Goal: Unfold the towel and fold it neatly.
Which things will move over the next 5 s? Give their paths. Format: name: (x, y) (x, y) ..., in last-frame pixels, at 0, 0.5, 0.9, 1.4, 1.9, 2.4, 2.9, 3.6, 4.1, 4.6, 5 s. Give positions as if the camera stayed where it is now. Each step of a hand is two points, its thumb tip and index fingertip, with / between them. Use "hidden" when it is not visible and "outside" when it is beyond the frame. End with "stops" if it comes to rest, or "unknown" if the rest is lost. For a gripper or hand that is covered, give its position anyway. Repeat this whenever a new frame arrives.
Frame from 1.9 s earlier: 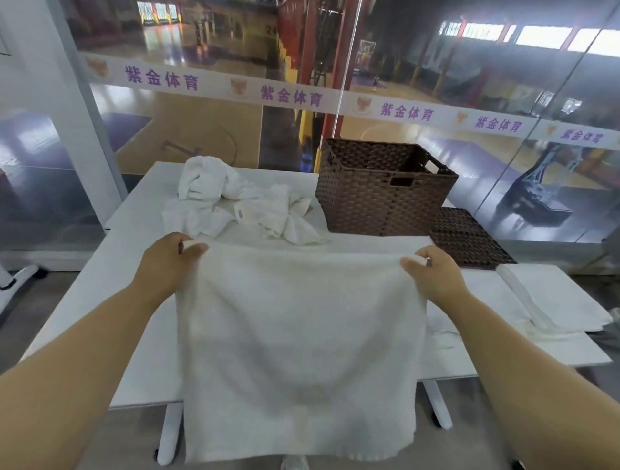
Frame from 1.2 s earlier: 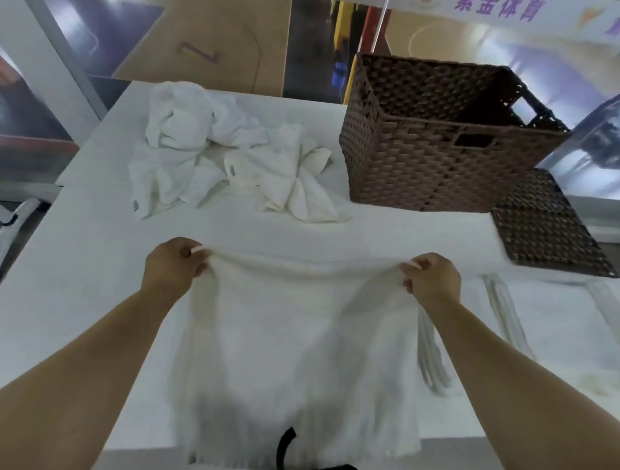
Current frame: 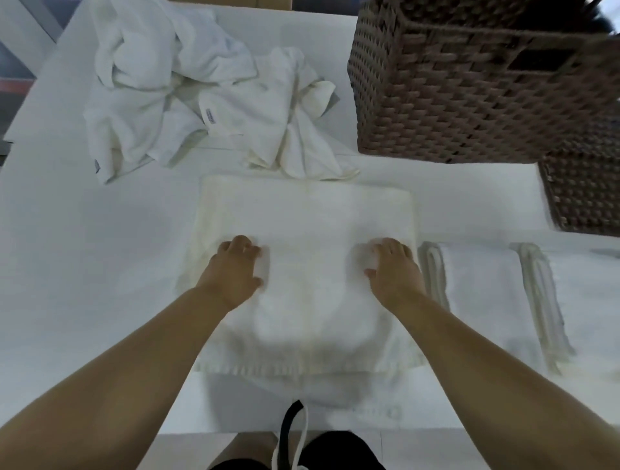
cream towel: (308, 276) (298, 281) (296, 283) (290, 290) (287, 288) (290, 284) (278, 308) (278, 305) (275, 314) (264, 320) (263, 311)
left hand: (264, 276)/(259, 245) (222, 351)/(206, 319) (222, 339)/(191, 328) (200, 334)/(178, 326) (220, 374)/(216, 340) (224, 356)/(223, 355) (178, 320)/(203, 315) (186, 448)/(199, 404) (188, 439)/(195, 417) (172, 362)/(174, 361) (114, 246)/(115, 234)
right hand: (367, 265)/(374, 241) (322, 387)/(325, 359) (318, 381)/(318, 346) (324, 376)/(324, 337) (325, 378)/(326, 343) (343, 370)/(354, 348) (399, 347)/(386, 343) (313, 460)/(334, 409) (343, 431)/(340, 415) (367, 370)/(367, 355) (449, 301)/(456, 326)

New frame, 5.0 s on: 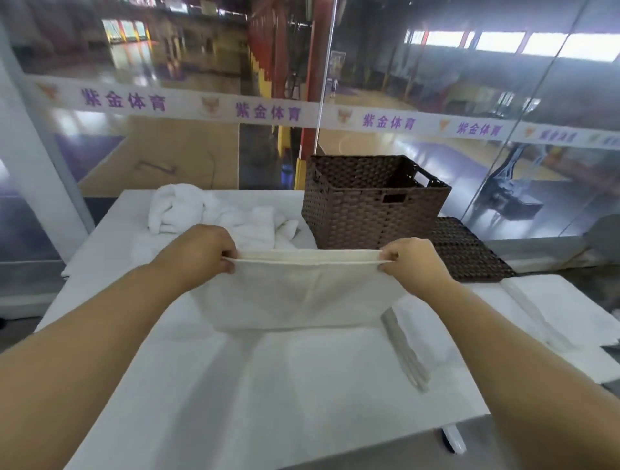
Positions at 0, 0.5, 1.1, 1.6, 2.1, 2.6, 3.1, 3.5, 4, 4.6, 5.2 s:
cream towel: (305, 288) (305, 322) (294, 234) (280, 390) (281, 370) (281, 368) (281, 363) (281, 360) (281, 341) (296, 350) (301, 357)
left hand: (236, 266)/(235, 263) (208, 261)/(222, 247) (203, 221)/(215, 214) (198, 417)/(211, 412) (208, 342)/(221, 335) (233, 336)/(231, 333) (234, 325)/(234, 323) (251, 349)/(265, 330) (254, 318)/(249, 329) (274, 329)/(256, 327) (272, 331)/(267, 322)
right hand: (380, 267)/(384, 272) (401, 261)/(397, 241) (379, 218)/(376, 220) (363, 396)/(361, 390) (341, 329)/(338, 331) (326, 328)/(331, 329) (320, 317)/(326, 319) (315, 342)/(314, 336) (304, 312)/(290, 297) (324, 343)/(343, 328) (334, 338)/(347, 322)

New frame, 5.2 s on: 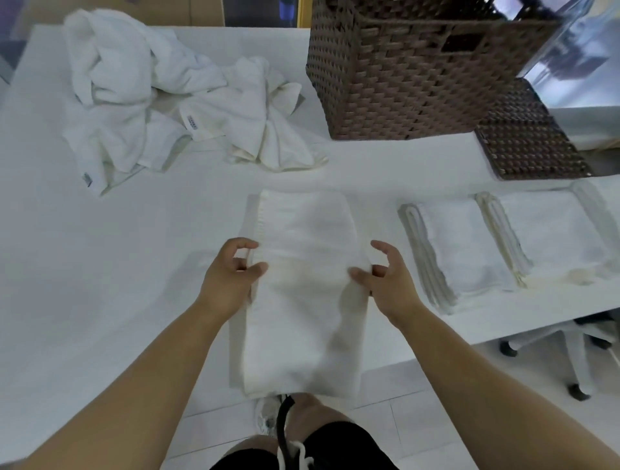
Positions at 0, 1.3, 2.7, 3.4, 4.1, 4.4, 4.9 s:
cream towel: (305, 293) (324, 303) (448, 230) (531, 237) (542, 229) stops
left hand: (267, 262)/(259, 249) (287, 285)/(266, 265) (466, 218)/(475, 197) (554, 234)/(536, 216) (399, 215)/(384, 215) (300, 214)/(290, 215) (228, 160)/(225, 155)
right hand: (348, 269)/(366, 246) (373, 292)/(390, 264) (530, 230)/(528, 202) outside/(608, 213) (475, 206)/(461, 186) (381, 191)/(371, 174) (289, 148)/(287, 131)

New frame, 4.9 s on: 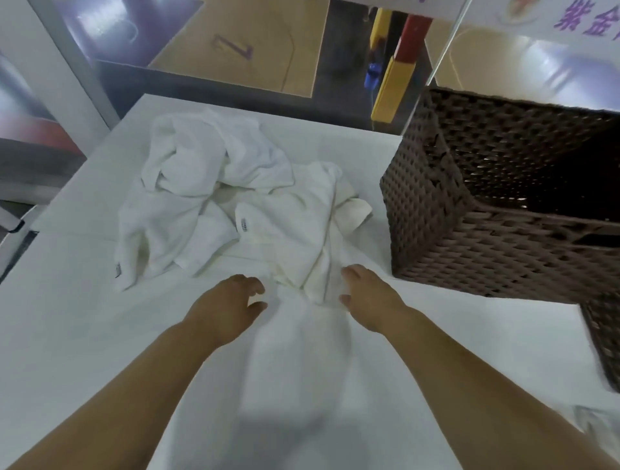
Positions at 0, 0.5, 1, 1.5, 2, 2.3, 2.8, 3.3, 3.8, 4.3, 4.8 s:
cream towel with a label: (300, 225) (310, 249) (308, 306) (313, 365) (312, 373) (313, 389) (310, 400) (312, 444) outside outside outside
left hand: (265, 298)/(264, 286) (293, 312)/(293, 276) (259, 356)/(253, 336) (235, 357)/(232, 347) (227, 361)/(206, 342) (229, 384)/(199, 361) (203, 401)/(192, 416) (143, 398)/(133, 394) outside outside outside
right hand: (340, 291)/(342, 264) (354, 351)/(352, 328) (355, 372)/(357, 348) (350, 462)/(364, 450) (375, 351)/(380, 326) (382, 364)/(393, 377) (395, 394)/(411, 396) (467, 412)/(507, 392) outside outside outside

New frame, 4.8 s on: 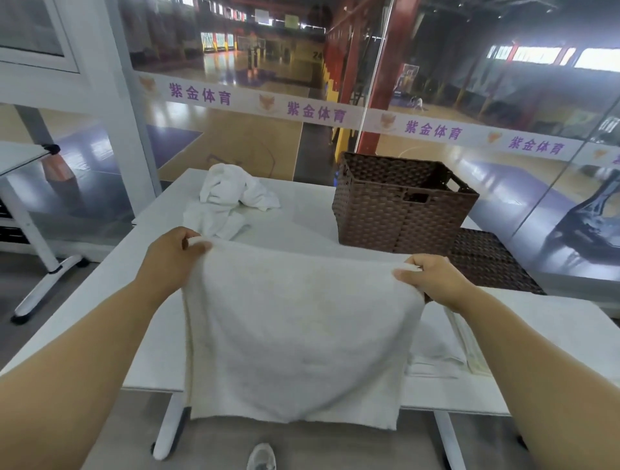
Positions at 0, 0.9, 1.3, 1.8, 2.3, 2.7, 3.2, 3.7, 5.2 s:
cream towel with a label: (300, 329) (298, 308) (297, 314) (301, 295) (302, 295) (309, 303) (310, 304) (307, 276) (305, 298)
left hand: (207, 240)/(201, 243) (245, 250)/(240, 243) (264, 286)/(262, 279) (271, 281)/(268, 264) (254, 323)/(255, 311) (253, 346)/(251, 334) (255, 337)/(240, 339) (239, 262)/(230, 265) (258, 337)/(257, 338)
right hand: (393, 273)/(405, 281) (365, 265)/(368, 264) (339, 301)/(342, 294) (338, 295)/(343, 278) (337, 326)/(336, 309) (365, 335)/(367, 322) (373, 343)/(385, 335) (377, 280)/(382, 286) (334, 378)/(346, 361)

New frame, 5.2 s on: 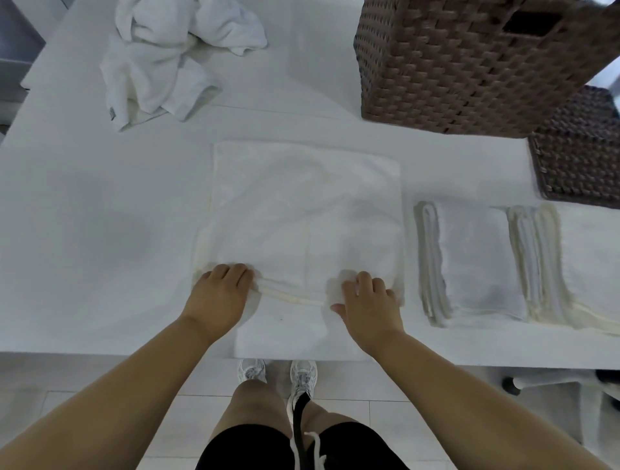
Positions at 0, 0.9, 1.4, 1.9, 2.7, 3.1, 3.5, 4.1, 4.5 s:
cream towel with a label: (305, 223) (306, 225) (309, 223) (316, 180) (294, 164) (289, 216) (274, 326) (289, 300) (292, 290)
left hand: (238, 286)/(239, 282) (263, 288)/(254, 275) (235, 294)/(256, 277) (174, 151)/(216, 128) (86, 1)/(139, 2) (115, 198)/(184, 200) (175, 320)/(193, 314) (202, 254)/(220, 245) (210, 235)/(225, 227)
right hand: (342, 327)/(361, 308) (354, 285)/(354, 275) (378, 277)/(369, 276) (445, 151)/(426, 155) (507, 43)/(461, 62) (414, 210)/(393, 201) (374, 330)/(381, 339) (363, 263)/(361, 262) (365, 247)/(362, 247)

